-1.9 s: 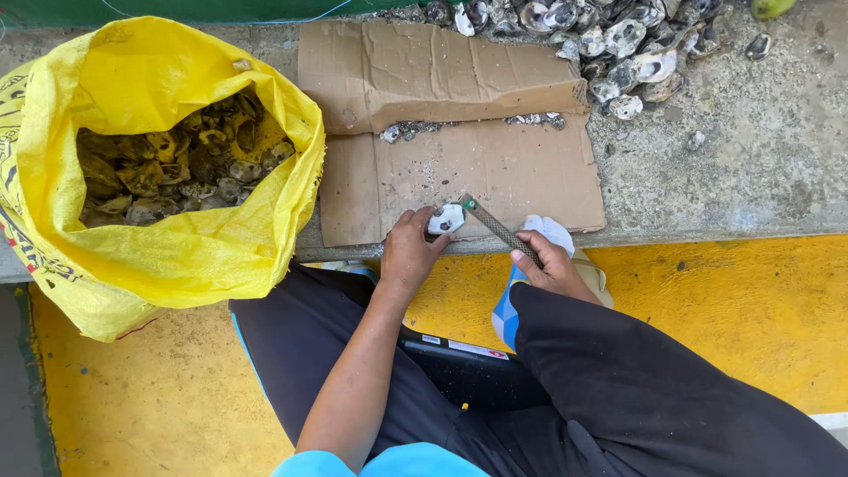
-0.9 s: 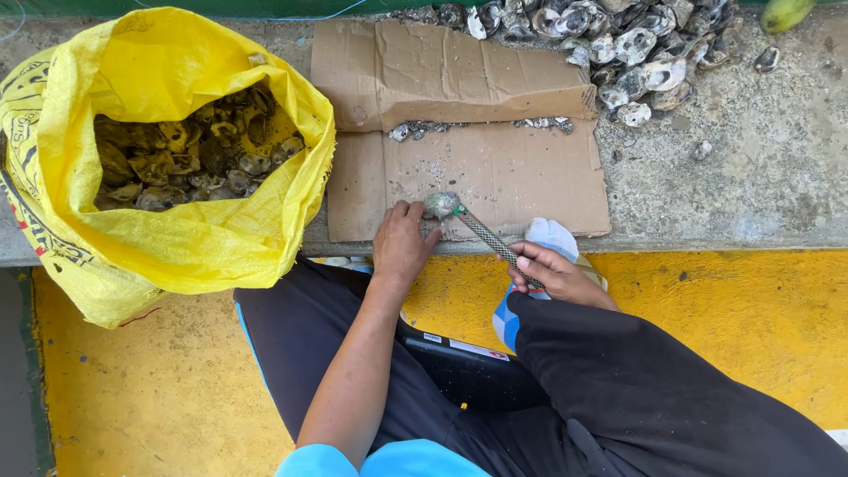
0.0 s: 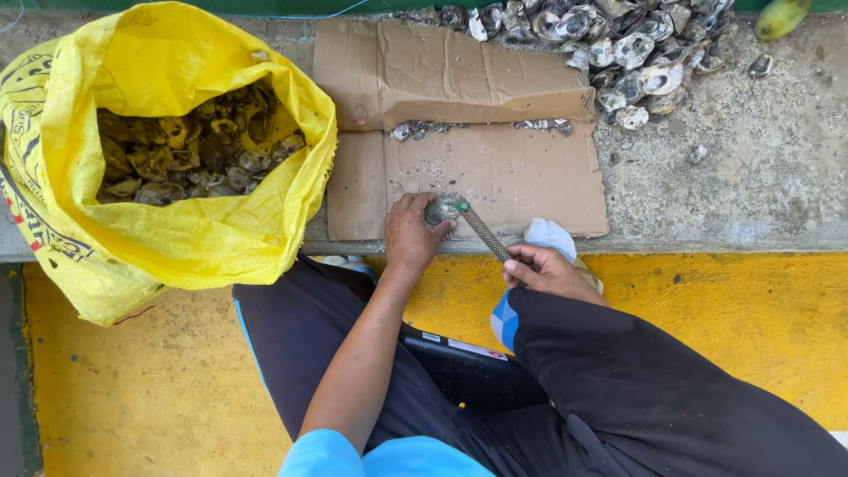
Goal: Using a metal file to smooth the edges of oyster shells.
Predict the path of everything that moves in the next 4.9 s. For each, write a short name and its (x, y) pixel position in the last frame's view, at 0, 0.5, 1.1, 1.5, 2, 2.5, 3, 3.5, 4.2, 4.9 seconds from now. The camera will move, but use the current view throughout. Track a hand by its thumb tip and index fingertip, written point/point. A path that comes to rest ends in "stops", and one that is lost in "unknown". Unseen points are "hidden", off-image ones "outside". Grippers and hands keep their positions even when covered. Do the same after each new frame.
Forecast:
white and grey oyster shell: (443, 209) (445, 208) (447, 209) (445, 211) (446, 210) (445, 207) (445, 212) (440, 202) (440, 219) (408, 252)
ribbed metal tool with green tip and spike: (489, 237) (488, 243) (489, 238) (495, 243) (492, 241) (499, 236) (493, 237) (518, 231) (520, 230) (521, 223)
left hand: (453, 226)/(435, 196) (455, 228)/(436, 203) (455, 226)/(436, 201) (453, 226)/(434, 202) (453, 224)/(434, 201) (455, 225)/(432, 202) (455, 228)/(433, 205) (446, 208)/(434, 203) (433, 217)/(421, 195) (404, 253)/(393, 246)
right hand: (509, 265)/(501, 258) (507, 268)/(500, 259) (508, 262)/(501, 261) (518, 266)/(506, 263) (516, 265)/(507, 267) (517, 258)/(503, 260) (515, 265)/(504, 268) (536, 254)/(521, 256) (536, 255)/(524, 254) (538, 244)/(524, 247)

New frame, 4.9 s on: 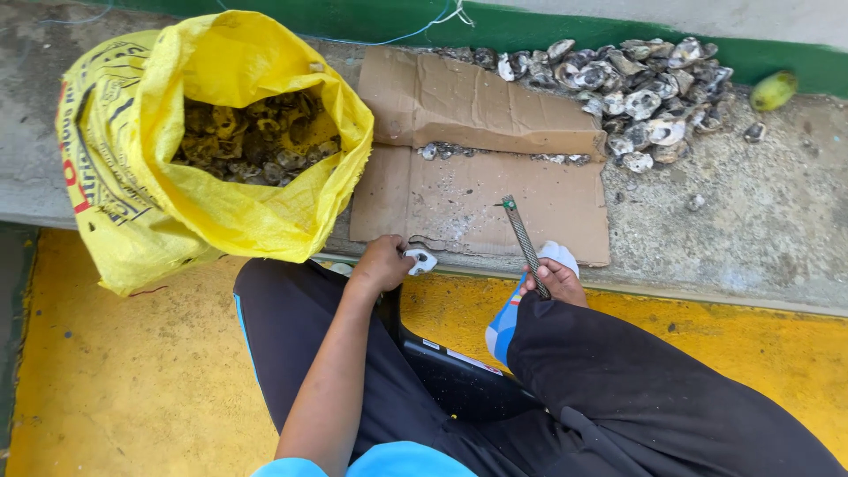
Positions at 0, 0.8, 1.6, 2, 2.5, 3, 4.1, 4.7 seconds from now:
white and grey oyster shell: (420, 261) (423, 241) (417, 260) (419, 260) (420, 262) (420, 263) (419, 265) (409, 261)
ribbed metal tool with green tip and spike: (526, 246) (517, 251) (475, 271) (484, 273) (485, 273) (489, 274) (488, 259) (511, 248)
left hand: (416, 261)/(407, 254) (416, 238)/(412, 231) (412, 266)/(398, 260) (415, 267)/(400, 268) (414, 266)/(399, 268) (414, 266)/(400, 267) (415, 266)/(403, 266) (399, 257)/(394, 248)
right hand: (539, 267)/(527, 270) (528, 277)/(517, 276) (503, 286)/(498, 298) (504, 288)/(490, 291) (508, 285)/(495, 290) (512, 281)/(500, 289) (513, 276)/(502, 282) (527, 270)/(513, 272)

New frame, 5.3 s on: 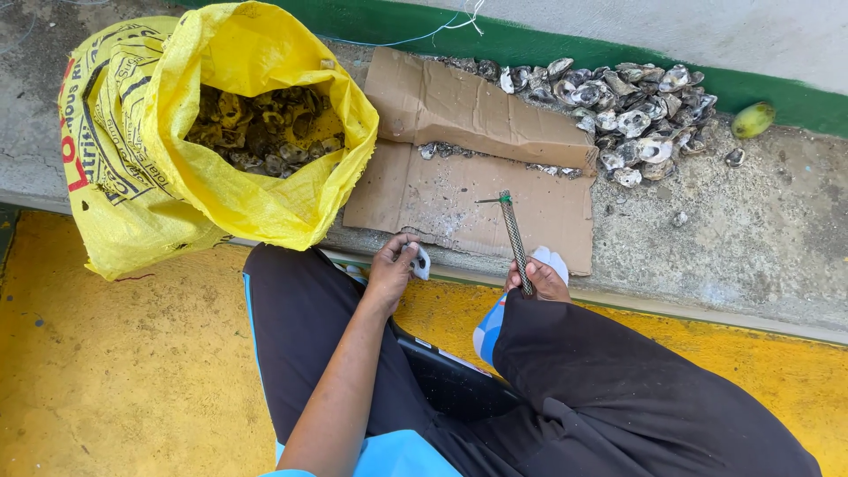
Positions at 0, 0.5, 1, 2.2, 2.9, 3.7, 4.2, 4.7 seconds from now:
ribbed metal tool with green tip and spike: (517, 242) (518, 242) (520, 242) (523, 240) (496, 248) (469, 263) (464, 259) (472, 261)
left hand: (416, 244)/(420, 241) (423, 247)/(429, 244) (419, 253)/(431, 244) (418, 250)/(427, 263) (425, 267)/(403, 245) (417, 259)/(411, 243) (416, 259)/(394, 253) (417, 260)/(395, 257)
right hand: (530, 265)/(513, 266) (532, 264)/(514, 265) (534, 265)/(516, 265) (538, 264)/(519, 264) (510, 279)/(502, 279) (496, 280)/(494, 292) (490, 276)/(485, 280) (492, 279)/(487, 284)

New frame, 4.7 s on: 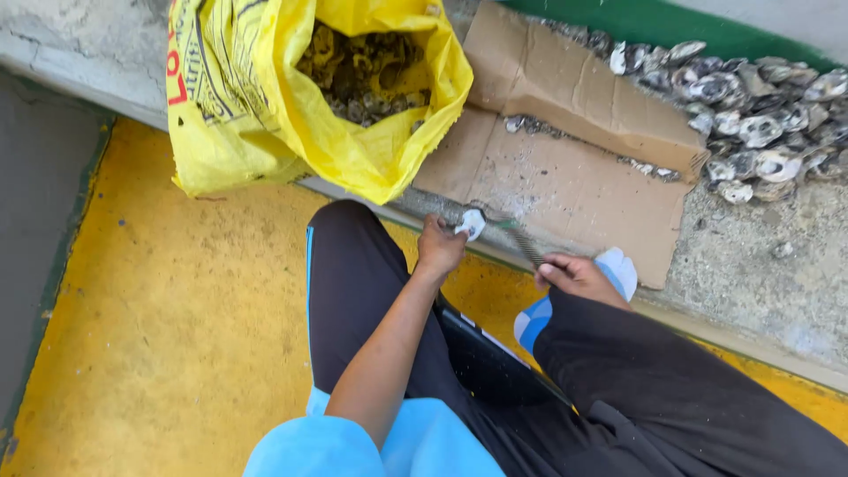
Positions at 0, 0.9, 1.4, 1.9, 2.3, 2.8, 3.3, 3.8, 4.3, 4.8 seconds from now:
left hand: (467, 235)/(446, 227) (465, 230)/(444, 223) (462, 229)/(449, 221) (480, 237)/(475, 226) (463, 223)/(457, 212) (466, 209)/(466, 201) (477, 222)/(465, 211) (477, 226)/(463, 220) stops
right hand: (543, 269)/(536, 273) (545, 272)/(532, 274) (542, 261)/(537, 273) (542, 260)/(547, 242) (544, 261)/(549, 248) (550, 269)/(553, 249) (556, 272)/(561, 253) (552, 269)/(557, 248) stops

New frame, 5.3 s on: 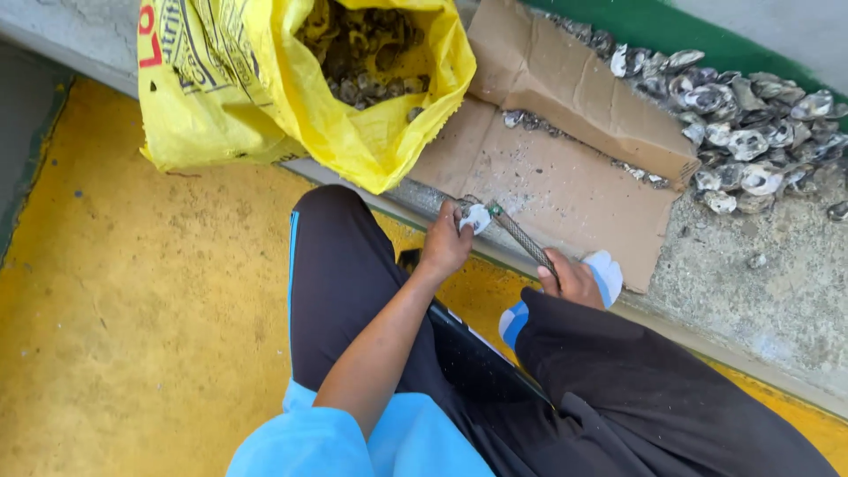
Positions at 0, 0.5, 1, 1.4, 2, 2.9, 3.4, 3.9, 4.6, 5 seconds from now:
ribbed metal tool with green tip and spike: (525, 241) (521, 241) (522, 242) (541, 249) (537, 244) (527, 241) (525, 241) (528, 246) (531, 242) (533, 239)

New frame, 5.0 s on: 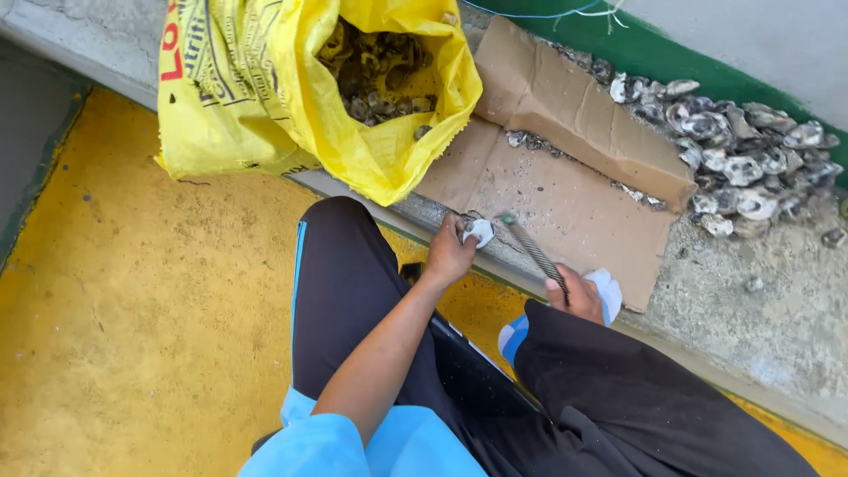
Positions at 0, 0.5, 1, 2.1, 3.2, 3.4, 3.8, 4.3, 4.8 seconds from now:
left hand: (475, 233)/(460, 226) (475, 234)/(460, 229) (474, 238)/(458, 233) (474, 233)/(459, 228) (475, 233)/(459, 227) (474, 239)/(460, 231) (474, 234)/(462, 221) (464, 245)/(481, 226) (472, 253)/(486, 237)

